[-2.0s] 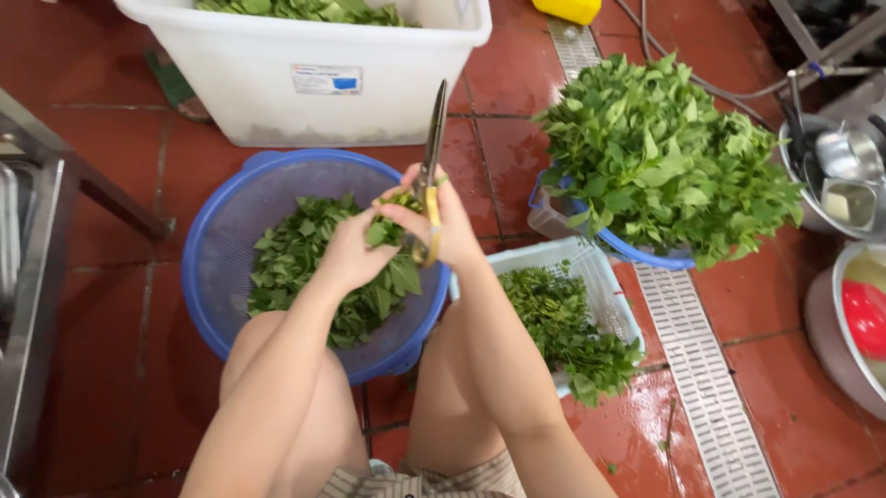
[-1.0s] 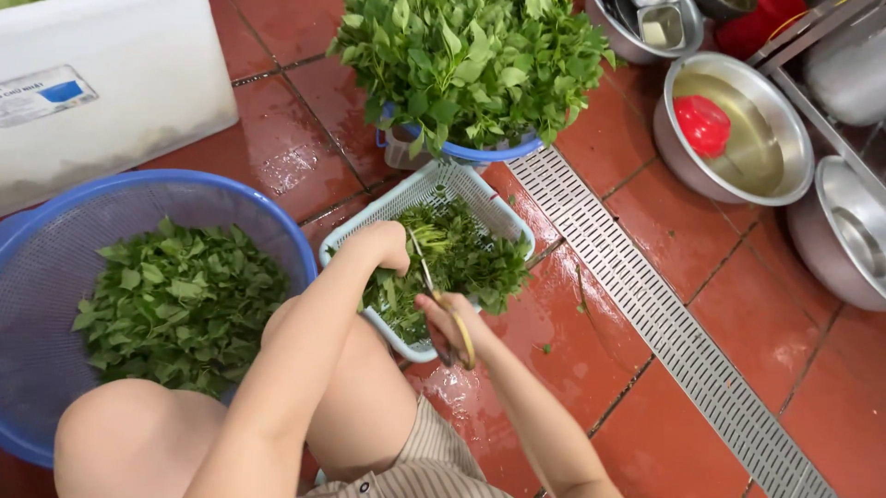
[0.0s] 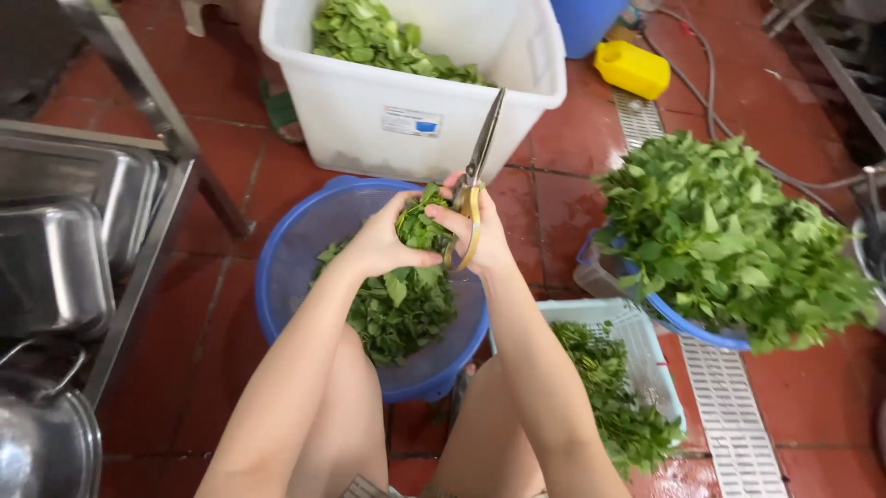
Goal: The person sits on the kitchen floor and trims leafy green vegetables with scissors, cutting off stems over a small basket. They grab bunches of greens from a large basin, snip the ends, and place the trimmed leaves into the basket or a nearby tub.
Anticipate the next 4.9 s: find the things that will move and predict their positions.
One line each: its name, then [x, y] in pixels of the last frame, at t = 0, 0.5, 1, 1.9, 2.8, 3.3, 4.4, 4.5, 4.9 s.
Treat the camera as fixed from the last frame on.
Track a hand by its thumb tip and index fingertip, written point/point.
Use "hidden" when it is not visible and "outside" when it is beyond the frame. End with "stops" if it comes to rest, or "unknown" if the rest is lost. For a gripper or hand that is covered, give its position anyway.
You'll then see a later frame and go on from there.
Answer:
yellow-handled scissors: [472, 180] [439, 194] [420, 203] [457, 197] [435, 200] [435, 202] [442, 201] [437, 201] [430, 202]
bunch of leafy greens: [418, 232] [387, 228] [381, 227] [372, 227] [375, 238] [375, 238] [383, 241] [384, 241] [365, 226]
left hand: [435, 262]/[420, 188] [391, 245]/[371, 202] [398, 249]/[363, 185] [385, 256]/[340, 188] [374, 258]/[355, 197] [374, 260]/[352, 196] [385, 261]/[384, 229] [385, 265]/[384, 226] [379, 246]/[374, 221]
right hand: [427, 216]/[445, 185] [409, 227]/[420, 198] [396, 227]/[407, 204] [423, 217]/[439, 194] [414, 215]/[428, 196] [417, 214]/[435, 196] [410, 216]/[425, 197] [407, 220]/[421, 202] [414, 216]/[430, 201]

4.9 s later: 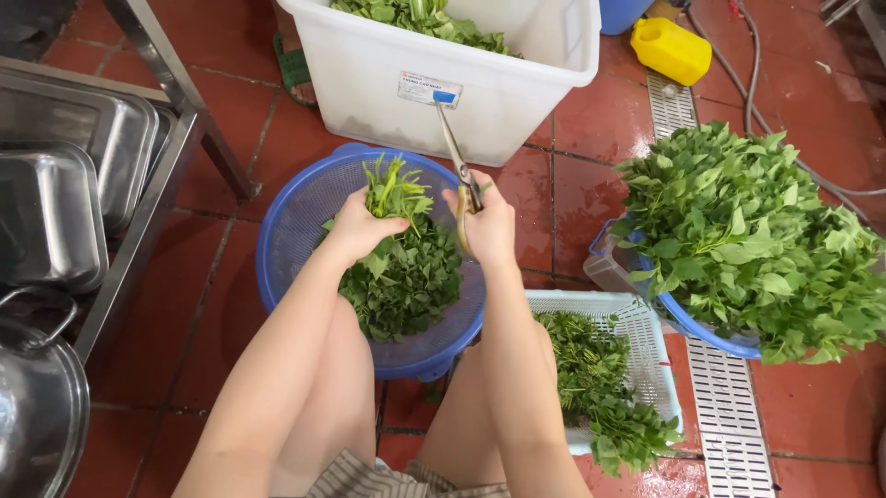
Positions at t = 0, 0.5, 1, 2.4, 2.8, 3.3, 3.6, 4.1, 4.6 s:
yellow-handled scissors: [464, 180] [439, 222] [500, 246] [459, 204] [451, 189] [449, 197] [476, 194] [442, 202] [456, 200]
bunch of leafy greens: [392, 201] [358, 184] [480, 210] [420, 228] [399, 225] [406, 222] [401, 217] [407, 230] [395, 226]
left hand: [406, 223]/[402, 195] [385, 188]/[375, 190] [476, 232]/[474, 200] [421, 262]/[415, 173] [388, 256]/[375, 163] [401, 243]/[400, 168] [393, 240]/[391, 174] [392, 254]/[403, 169] [394, 245]/[386, 173]
right hand: [446, 194]/[464, 179] [414, 243]/[439, 213] [476, 280]/[486, 231] [417, 240]/[436, 203] [418, 212]/[431, 188] [411, 220]/[432, 197] [439, 217]/[456, 195] [413, 224]/[428, 195] [418, 219]/[437, 195]

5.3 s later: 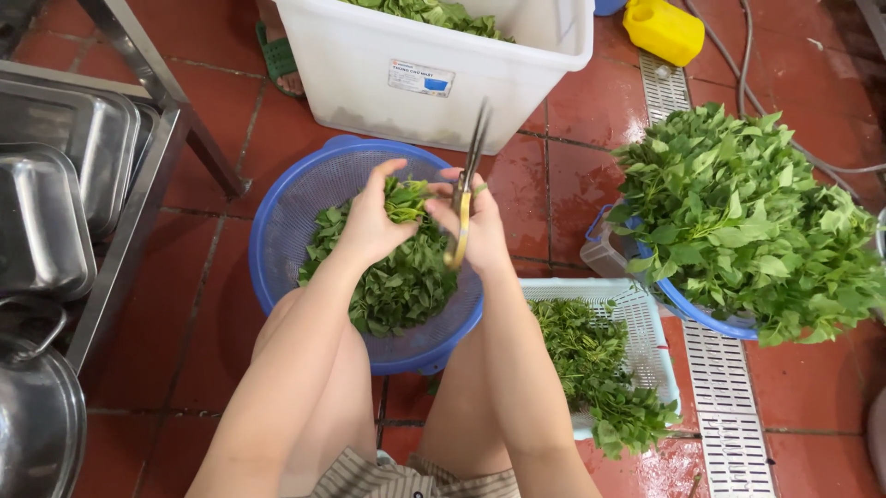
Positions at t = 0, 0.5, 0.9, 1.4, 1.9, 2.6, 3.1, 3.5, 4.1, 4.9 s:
yellow-handled scissors: [465, 185] [477, 182] [489, 178] [452, 176] [437, 184] [468, 179] [505, 193] [634, 310] [601, 400] [646, 381]
bunch of leafy greens: [404, 202] [416, 206] [402, 193] [378, 190] [363, 187] [405, 209] [461, 218] [586, 250] [536, 312] hidden
bunch of leafy greens: [629, 416] [629, 416] [629, 416] [629, 416] [629, 416] [629, 416] [629, 416] [629, 416] [629, 416] [663, 367]
left hand: [416, 224]/[401, 161] [434, 232]/[426, 187] [419, 203]/[413, 183] [393, 183]/[396, 175] [379, 187]/[382, 179] [418, 231]/[425, 224] [478, 240]/[483, 203] [589, 274]/[570, 268] [557, 334]/[549, 319] [485, 281]/[474, 257]
right hand: [430, 206]/[445, 175] [447, 202]/[461, 177] [457, 197]/[472, 172] [425, 195]/[446, 164] [418, 203]/[432, 172] [432, 201]/[443, 177] [467, 206]/[488, 186] [596, 323]/[618, 290] [587, 395]/[593, 399] [631, 386]/[649, 384]

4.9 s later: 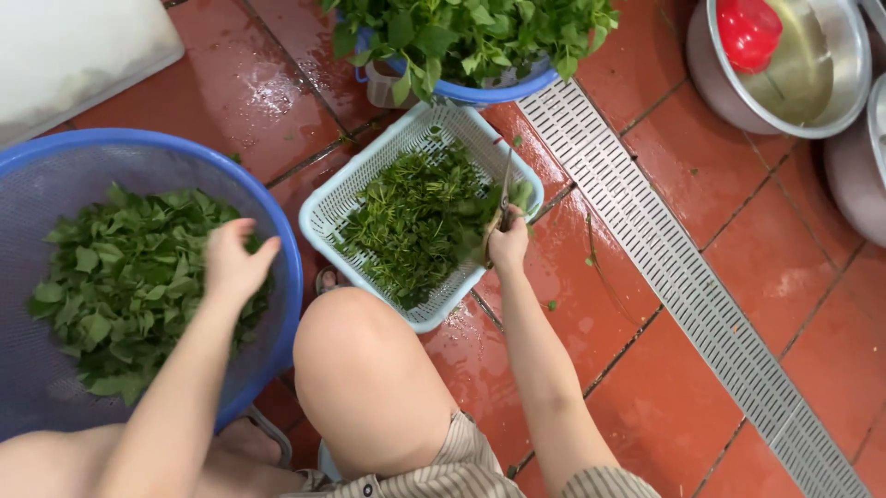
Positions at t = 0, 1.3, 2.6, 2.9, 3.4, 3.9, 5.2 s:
yellow-handled scissors: [504, 208] [542, 208] [476, 269] [384, 170] outside outside [5, 195]
bunch of leafy greens: [478, 219] [419, 243] [376, 213] [210, 268] outside outside outside
left hand: [277, 242]/[248, 223] [400, 239]/[392, 213] [398, 232]/[404, 213] [333, 229]/[320, 176] [51, 338]/outside outside outside
right hand: [495, 222]/[508, 208] [496, 208]/[517, 203] [454, 268]/[447, 279] [324, 225]/[353, 167] [14, 286]/outside outside outside

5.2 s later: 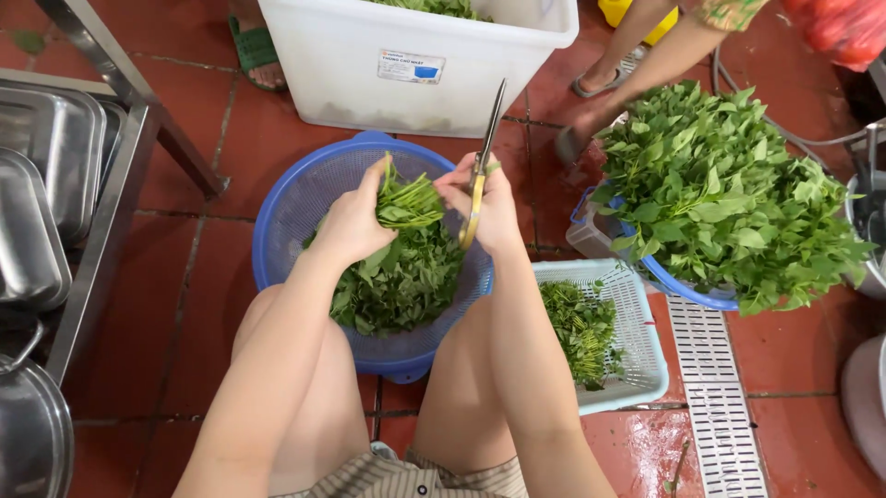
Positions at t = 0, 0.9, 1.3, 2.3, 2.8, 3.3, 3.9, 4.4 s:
yellow-handled scissors: [480, 166] [497, 166] [464, 174] [480, 173] [466, 193] [480, 206] [515, 192] [489, 206]
bunch of leafy greens: [406, 210] [400, 201] [408, 206] [395, 218] [416, 230] [425, 216] [445, 235] [456, 212]
left hand: [390, 231]/[383, 154] [393, 224]/[372, 143] [396, 229]/[384, 147] [401, 218]/[417, 162] [434, 226]/[436, 206] [437, 206]/[446, 194] [468, 247]/[468, 224] [473, 230]/[463, 207]
right hand: [443, 187]/[460, 168] [458, 181]/[477, 163] [426, 199]/[446, 175] [444, 182]/[451, 167] [438, 199]/[449, 177] [450, 221]/[458, 180] [477, 208]/[488, 189] [459, 207]/[481, 196]

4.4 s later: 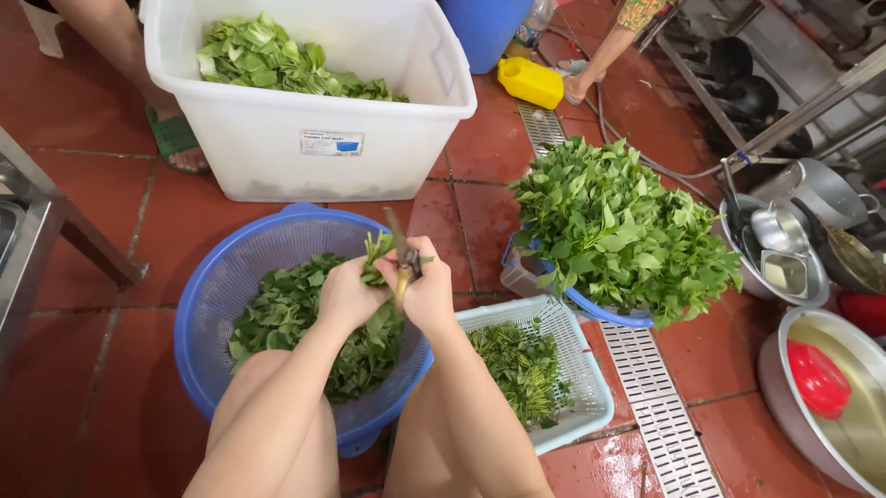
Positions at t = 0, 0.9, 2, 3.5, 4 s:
yellow-handled scissors: [406, 260] [424, 250] [577, 440] [468, 264] [392, 246]
bunch of leafy greens: [378, 270] [394, 276] [544, 367] [432, 279] [356, 284]
left hand: [397, 284]/[386, 265] [403, 299]/[401, 271] [558, 363]/[558, 364] [451, 286]/[422, 241] [375, 310]/[340, 228]
right hand: [378, 264]/[397, 252] [380, 269]/[412, 254] [549, 455]/[566, 410] [430, 282]/[445, 250] [358, 268]/[370, 245]

